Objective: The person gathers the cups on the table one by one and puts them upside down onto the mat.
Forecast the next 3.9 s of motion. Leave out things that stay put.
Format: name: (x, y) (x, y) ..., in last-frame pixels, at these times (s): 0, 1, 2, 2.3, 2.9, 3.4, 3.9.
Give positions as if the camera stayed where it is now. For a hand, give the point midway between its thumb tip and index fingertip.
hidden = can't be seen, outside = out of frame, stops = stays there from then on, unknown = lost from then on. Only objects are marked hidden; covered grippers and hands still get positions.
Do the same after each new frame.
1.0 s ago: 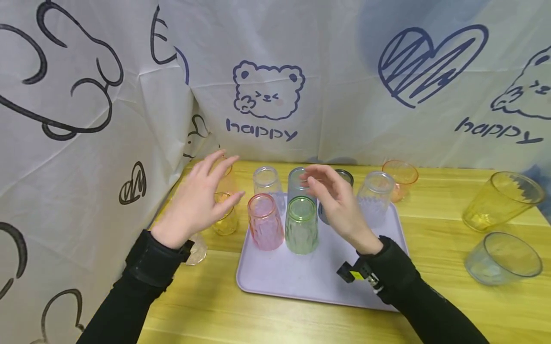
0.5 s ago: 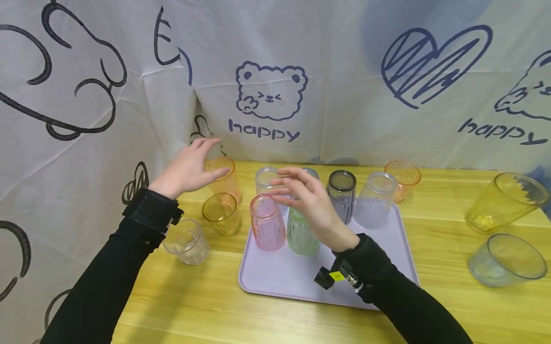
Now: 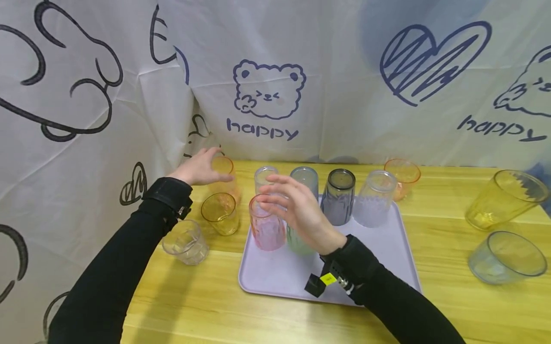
tall pink glass: (224, 178) (219, 177) (219, 156) (232, 134) (287, 143) (326, 178) (343, 194)
left hand: (228, 163) (223, 172) (223, 150) (235, 131) (279, 142) (310, 178) (330, 192)
right hand: (270, 181) (256, 189) (272, 187) (288, 186) (328, 184) (353, 181) (358, 180)

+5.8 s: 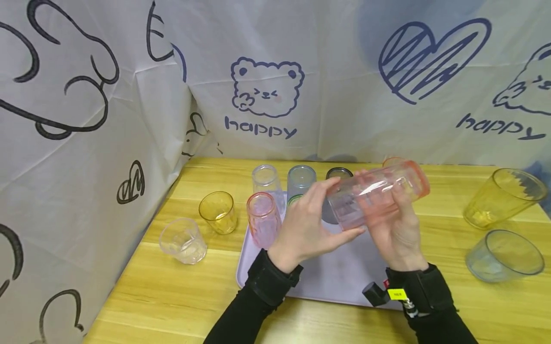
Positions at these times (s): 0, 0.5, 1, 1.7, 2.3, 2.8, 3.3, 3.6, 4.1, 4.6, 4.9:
tall pink glass: (379, 194) (370, 199) (348, 215) (339, 226) stops
left hand: (345, 204) (318, 198) (306, 205) (304, 207) (301, 207) (301, 208) (300, 208) (301, 207) (304, 195) (326, 191) (367, 197)
right hand: (380, 173) (362, 182) (338, 203) (327, 214) (334, 219) (335, 218) (333, 218) (332, 217) (343, 203) (378, 189) (418, 188)

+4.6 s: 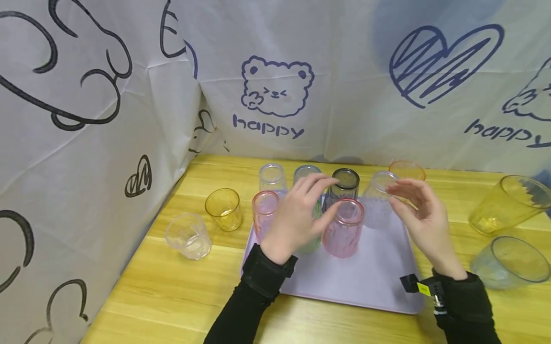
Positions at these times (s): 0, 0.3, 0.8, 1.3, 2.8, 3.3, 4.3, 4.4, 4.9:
tall yellow glass: (509, 204) (509, 204) (509, 204) (509, 204) (476, 206) (480, 191) (414, 185) (408, 184) (386, 188)
left hand: (334, 192) (376, 198) (436, 204) (448, 217) (440, 225) (443, 212) (358, 175) (354, 174) (350, 171)
right hand: (385, 191) (426, 191) (492, 174) unknown

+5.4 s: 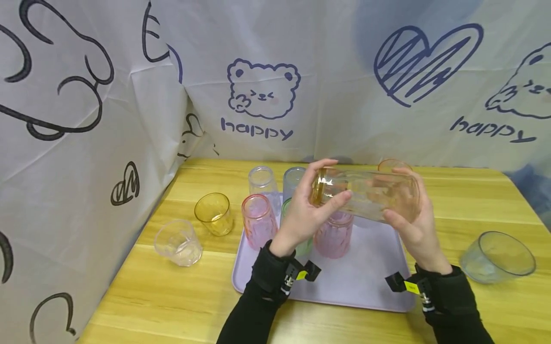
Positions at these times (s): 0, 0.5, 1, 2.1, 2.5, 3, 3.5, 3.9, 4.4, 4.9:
tall yellow glass: (366, 193) (368, 196) (366, 197) (396, 206) (392, 223) (380, 230) (375, 232) stops
left hand: (339, 177) (348, 184) (362, 191) (348, 192) (337, 208) (334, 215) (333, 215) (326, 212) stops
right hand: (378, 187) (384, 194) (364, 197) (376, 205) (371, 218) (363, 225) (360, 227) (371, 228) stops

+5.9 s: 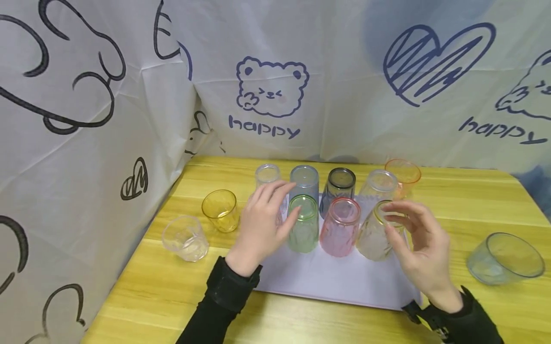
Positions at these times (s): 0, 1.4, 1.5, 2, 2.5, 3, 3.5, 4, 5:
short clear glass: (186, 239) (186, 239) (187, 238) (194, 240) (204, 244) (206, 245) (217, 238) (248, 211) (315, 202)
left hand: (294, 195) (189, 222) (189, 221) (200, 227) (212, 228) (213, 230) (218, 222) (238, 194) (296, 186)
right hand: (380, 212) (243, 243) (241, 243) (239, 245) (242, 246) (246, 247) (260, 235) (293, 206) (322, 190)

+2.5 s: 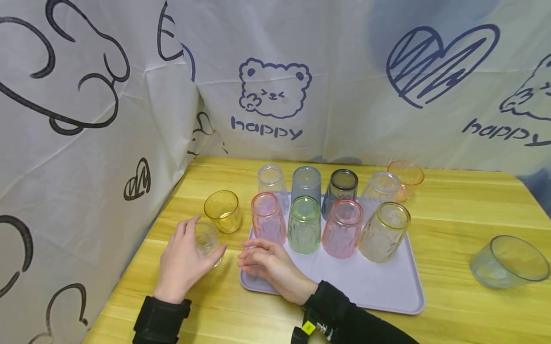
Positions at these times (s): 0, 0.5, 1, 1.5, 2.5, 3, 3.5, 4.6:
short clear glass: (206, 245) (208, 246) (219, 239) (251, 212) (318, 203) (318, 204) (315, 211) (266, 262)
left hand: (214, 229) (215, 231) (220, 222) (240, 195) (298, 187) (300, 187) (285, 183) (222, 198)
right hand: (244, 247) (248, 247) (262, 236) (295, 207) (325, 192) (325, 193) (319, 199) (253, 257)

